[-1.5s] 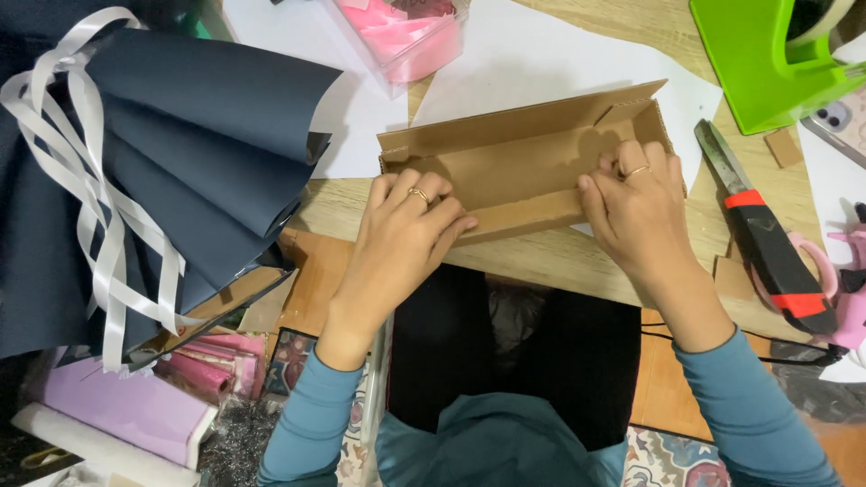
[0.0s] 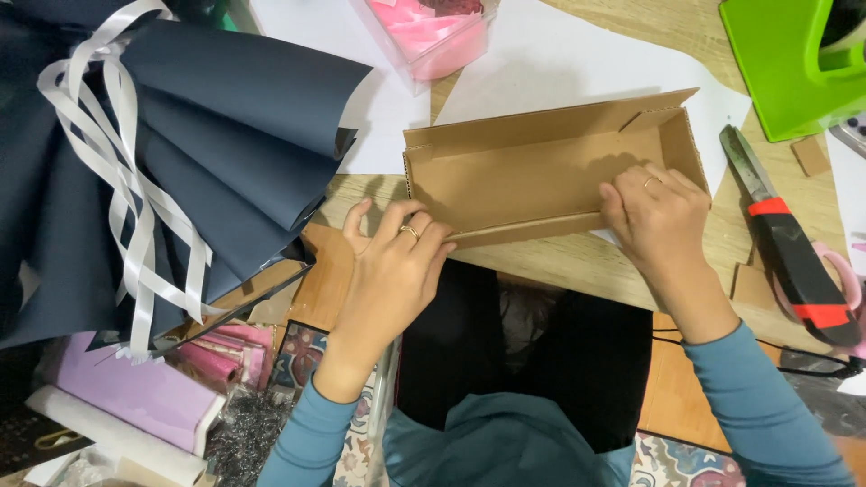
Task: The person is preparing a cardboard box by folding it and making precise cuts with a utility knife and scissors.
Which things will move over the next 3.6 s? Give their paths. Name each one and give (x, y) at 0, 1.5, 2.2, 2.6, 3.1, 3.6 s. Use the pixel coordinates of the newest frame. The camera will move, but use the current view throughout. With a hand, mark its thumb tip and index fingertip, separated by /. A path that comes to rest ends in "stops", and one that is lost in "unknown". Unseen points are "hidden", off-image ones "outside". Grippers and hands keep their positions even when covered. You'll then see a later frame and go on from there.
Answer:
brown cardboard box: (552, 170) (576, 223) (592, 217) (588, 222) (579, 210) (573, 222)
pink hot glue gun: outside outside outside outside outside (789, 361)
left hand: (447, 241)/(447, 233) (471, 282)/(485, 261) (610, 286)/(641, 262) (603, 288)/(629, 267) (588, 269)/(613, 255) (581, 268)/(608, 252)
right hand: (609, 182)/(624, 203) (669, 258)/(666, 260) (862, 366)/outside (829, 318)/(855, 332) (859, 398)/outside (744, 397)/(751, 351)

